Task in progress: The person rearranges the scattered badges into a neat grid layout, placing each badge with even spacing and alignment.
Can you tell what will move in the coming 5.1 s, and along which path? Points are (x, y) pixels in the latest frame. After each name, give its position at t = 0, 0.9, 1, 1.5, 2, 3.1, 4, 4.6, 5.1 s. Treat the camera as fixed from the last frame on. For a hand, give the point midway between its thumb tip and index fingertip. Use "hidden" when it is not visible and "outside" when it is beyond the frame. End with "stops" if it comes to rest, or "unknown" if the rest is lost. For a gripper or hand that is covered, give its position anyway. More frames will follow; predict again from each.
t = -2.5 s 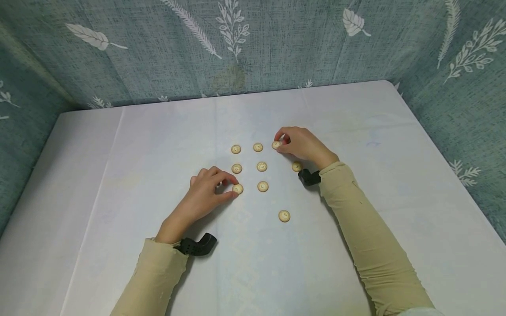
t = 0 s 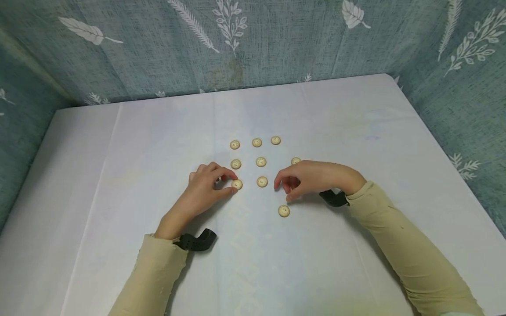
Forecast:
round cream badge: (284, 211) (281, 208) (281, 208) (279, 203) (279, 199) (281, 183) (282, 169) (284, 161) (283, 160)
right hand: (277, 197) (276, 208) (276, 208) (275, 204) (273, 199) (273, 188) (272, 173) (273, 166) (273, 165)

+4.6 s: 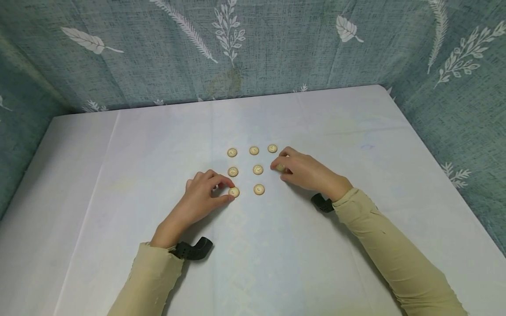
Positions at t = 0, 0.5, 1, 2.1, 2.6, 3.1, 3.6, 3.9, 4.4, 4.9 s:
right hand: (270, 173) (271, 172) (274, 167) (272, 168) (272, 168) (272, 168) (271, 169) (271, 170) (274, 166) (289, 158)

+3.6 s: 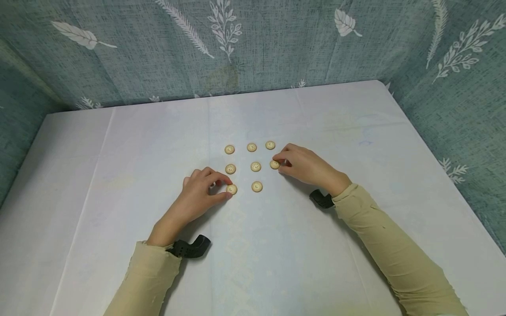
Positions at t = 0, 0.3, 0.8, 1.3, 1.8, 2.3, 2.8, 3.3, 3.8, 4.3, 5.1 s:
right hand: (269, 166) (269, 167) (272, 163) (286, 155) (293, 159) (290, 162) (291, 164) (293, 166) (291, 169) (292, 171) (289, 169)

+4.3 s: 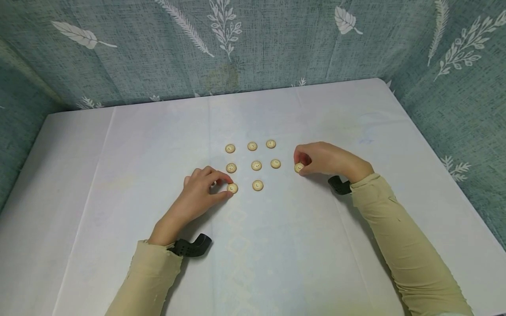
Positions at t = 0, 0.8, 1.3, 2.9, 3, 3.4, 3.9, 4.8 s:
round cream badge: (299, 168) (297, 164) (291, 172) (285, 178) (284, 178) (282, 180) stops
right hand: (293, 169) (289, 168) (283, 173) (277, 181) stops

